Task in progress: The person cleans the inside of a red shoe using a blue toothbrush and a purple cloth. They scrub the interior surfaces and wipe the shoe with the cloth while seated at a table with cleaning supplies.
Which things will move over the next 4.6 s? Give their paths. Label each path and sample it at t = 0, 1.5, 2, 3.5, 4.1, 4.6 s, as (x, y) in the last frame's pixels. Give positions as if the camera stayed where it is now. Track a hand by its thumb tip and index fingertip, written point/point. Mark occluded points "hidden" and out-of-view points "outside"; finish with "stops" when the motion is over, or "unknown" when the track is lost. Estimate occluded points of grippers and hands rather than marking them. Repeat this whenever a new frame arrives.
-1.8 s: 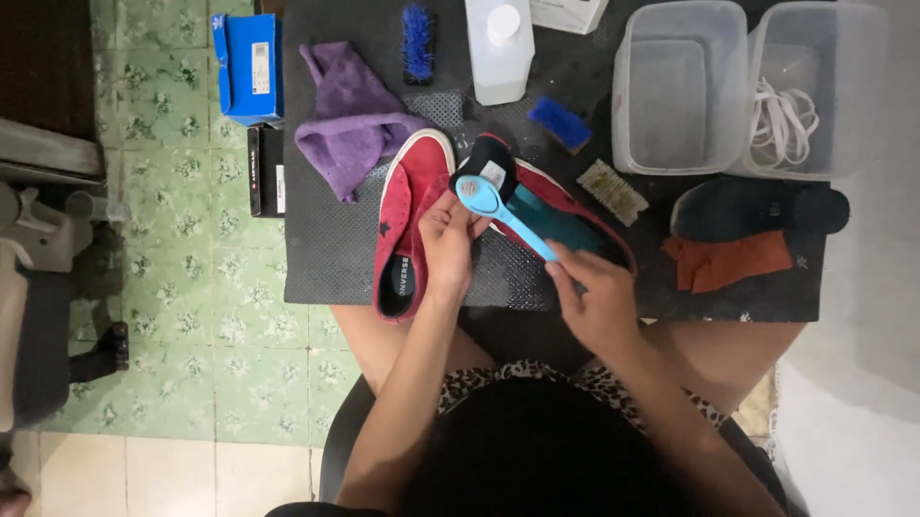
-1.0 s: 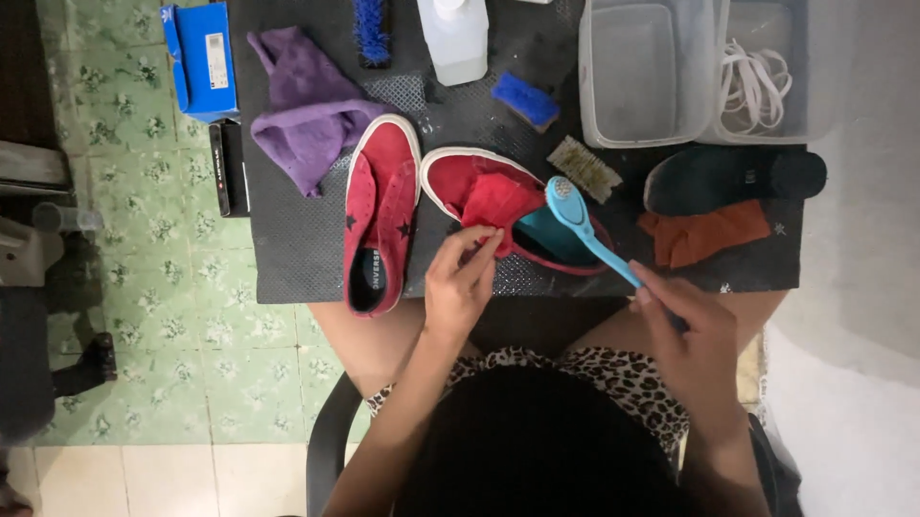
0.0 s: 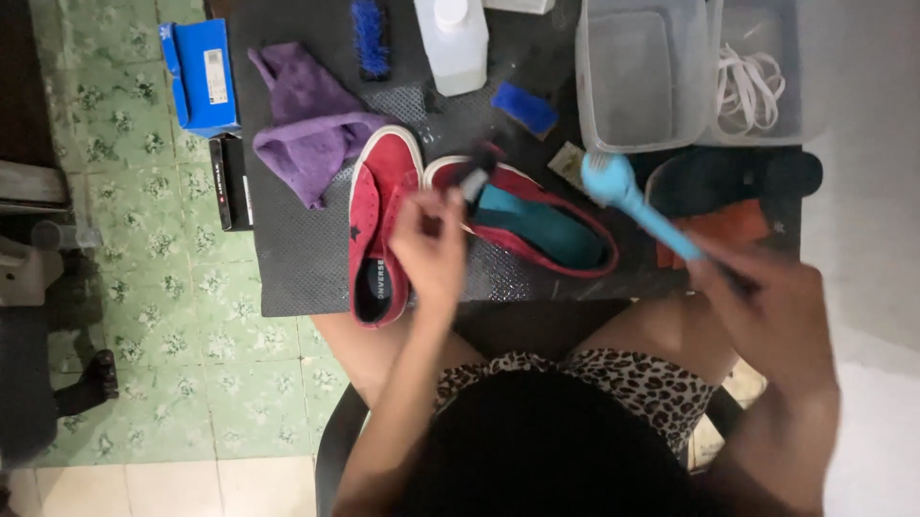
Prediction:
light blue long-handled brush: (654, 223) (533, 231) (552, 218) (554, 223) (568, 315) (516, 338)
red sneaker with teal interior: (522, 218) (529, 208) (525, 209) (525, 209) (525, 209) (480, 206)
purple cloth: (308, 125) (308, 125) (311, 113) (862, 349) (654, 222) (538, 206)
left hand: (450, 193)/(445, 207) (497, 234)/(498, 193) (351, 163)/(348, 139) (630, 272)/(664, 217) (580, 319)/(609, 286) (608, 449)/(551, 432)
right hand: (696, 264)/(692, 233) (564, 266)/(551, 248) (610, 243)/(609, 236) (870, 334)/(832, 276) (619, 262)/(600, 247) (505, 238)/(484, 223)

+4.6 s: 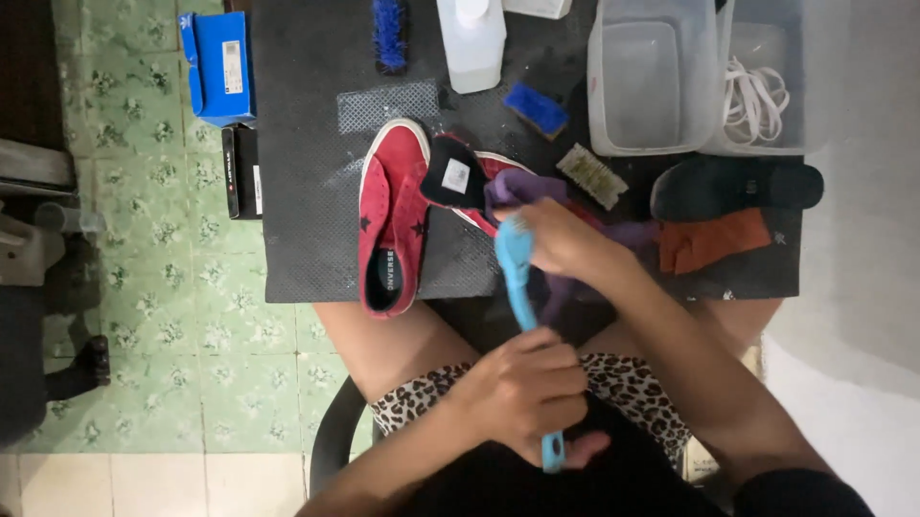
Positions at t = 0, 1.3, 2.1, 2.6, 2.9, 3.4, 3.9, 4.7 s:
light blue long-handled brush: (526, 316) (560, 229) (579, 193) (597, 199) stops
red sneaker with teal interior: (489, 201) (498, 207) (510, 209) (534, 226) (515, 218) (530, 201) (521, 204) (540, 210)
purple cloth: (543, 208) (563, 223) (555, 222) (806, 301) (596, 226) (543, 198) (534, 196) (507, 205)
left hand: (610, 433)/(553, 417) (655, 355)/(625, 307) (645, 261)/(663, 219) (512, 203)/(534, 188) (521, 168)/(524, 173) (528, 183)/(530, 188) (499, 225)/(481, 202) (505, 251)/(514, 167)
right hand: (510, 236)/(491, 221) (553, 245)/(528, 224) (530, 277)/(522, 276) (846, 318)/(860, 268) (570, 271)/(575, 250) (517, 238)/(508, 224) (573, 235)/(533, 193) (513, 249)/(493, 226)

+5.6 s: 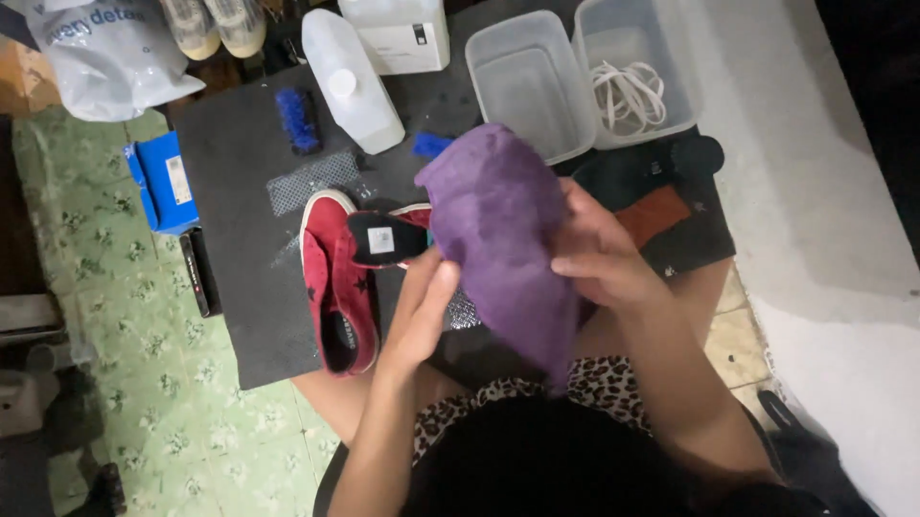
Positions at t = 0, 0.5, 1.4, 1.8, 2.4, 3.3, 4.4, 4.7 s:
purple cloth: (500, 244) (470, 288) (466, 363) (410, 349) (458, 320) (166, 165) (246, 216) (246, 216)
left hand: (456, 257)/(471, 229) (402, 279)/(405, 267) (464, 366)/(442, 305) (322, 323)/(402, 280) (382, 349)/(344, 324) (96, 237)/(89, 239) (391, 333)/(361, 310) (432, 326)/(409, 291)
right hand: (551, 270)/(542, 184) (546, 306)/(561, 240) (509, 307)/(495, 289) (500, 370)/(456, 316) (492, 344)/(501, 340) (248, 175)/(242, 161) (555, 232)/(541, 221) (563, 243)/(563, 228)

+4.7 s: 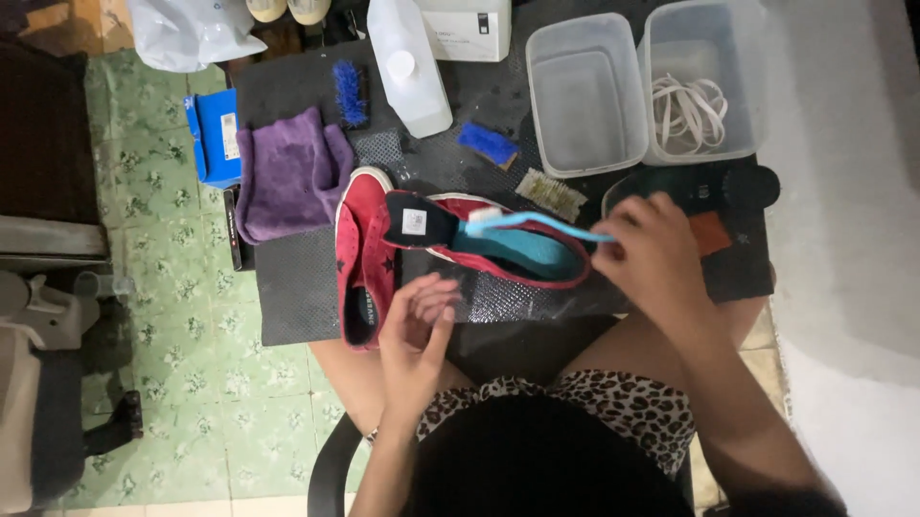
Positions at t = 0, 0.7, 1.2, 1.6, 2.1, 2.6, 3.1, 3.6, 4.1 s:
light blue long-handled brush: (543, 220) (571, 238) (610, 127) (660, 135) (645, 165) (646, 186) (681, 196) (700, 302) (686, 281)
left hand: (452, 310)/(435, 273) (472, 269)/(442, 213) (477, 279)/(496, 257) (481, 275)/(498, 248) (484, 279)/(498, 250) (486, 281)/(497, 248) (486, 291)/(498, 255) (449, 252)/(458, 231) (457, 229)/(463, 204)
right hand: (594, 250)/(597, 234) (632, 276)/(625, 256) (642, 164)/(636, 141) (716, 177)/(702, 154) (702, 202)/(689, 175) (707, 224)/(693, 196) (729, 251)/(727, 220) (702, 362)/(709, 336) (685, 339)/(692, 318)

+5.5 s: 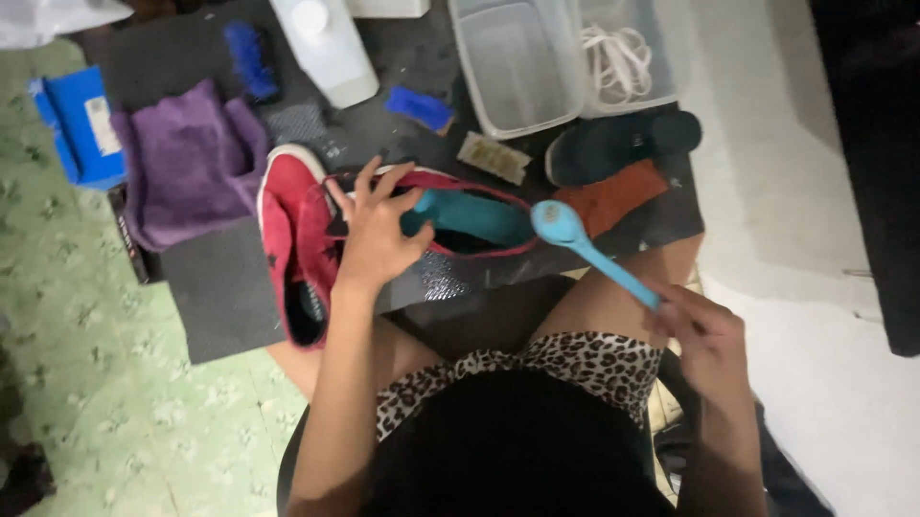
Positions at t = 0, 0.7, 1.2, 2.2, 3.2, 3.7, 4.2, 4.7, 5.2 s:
light blue long-handled brush: (604, 266) (514, 234) (458, 225) (531, 225) (459, 214) (508, 231) (523, 223) (508, 231) (535, 216)
left hand: (429, 235)/(427, 203) (431, 254)/(429, 198) (431, 255)/(429, 197) (440, 256)/(427, 198) (442, 244)/(430, 197) (439, 247)/(434, 199) (443, 252)/(433, 193) stops
right hand: (665, 307)/(654, 284) (545, 245)/(535, 241) (487, 247)/(479, 249) (558, 233)/(554, 217) (485, 205)/(472, 198) (535, 236)/(520, 231) (550, 230)/(540, 218) (543, 226)/(532, 221) (567, 210)/(556, 208)

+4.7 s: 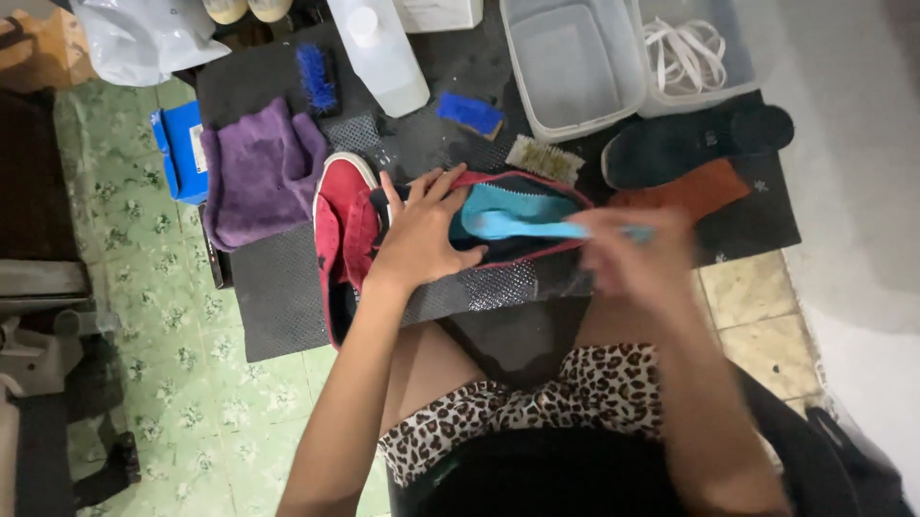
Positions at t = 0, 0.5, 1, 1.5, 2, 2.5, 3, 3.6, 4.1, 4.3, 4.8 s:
light blue long-handled brush: (549, 230) (581, 215) (554, 213) (560, 218) (589, 230) (620, 232) (542, 241) (505, 302) (455, 223) (456, 237) (464, 220)
red sneaker with teal interior: (496, 218) (500, 218) (500, 221) (499, 217) (505, 222) (509, 218) (486, 235) (474, 232) (469, 222) (466, 219) (462, 218)
left hand: (484, 257)/(473, 195) (483, 257)/(472, 197) (488, 245)/(477, 203) (497, 255)/(474, 189) (488, 257)/(476, 201) (465, 222)/(465, 215) (432, 273)/(445, 244) (459, 252)/(467, 247) (429, 198)/(439, 148) stops
right hand: (589, 224)/(576, 219) (617, 206)/(605, 206) (595, 224)/(591, 211) (593, 218)/(592, 215) (622, 245)/(624, 232) (654, 248)/(650, 236) (564, 302)/(554, 272) (521, 355)/(511, 303) (464, 264)/(456, 226) (471, 277)/(460, 244) (487, 263)/(480, 231)

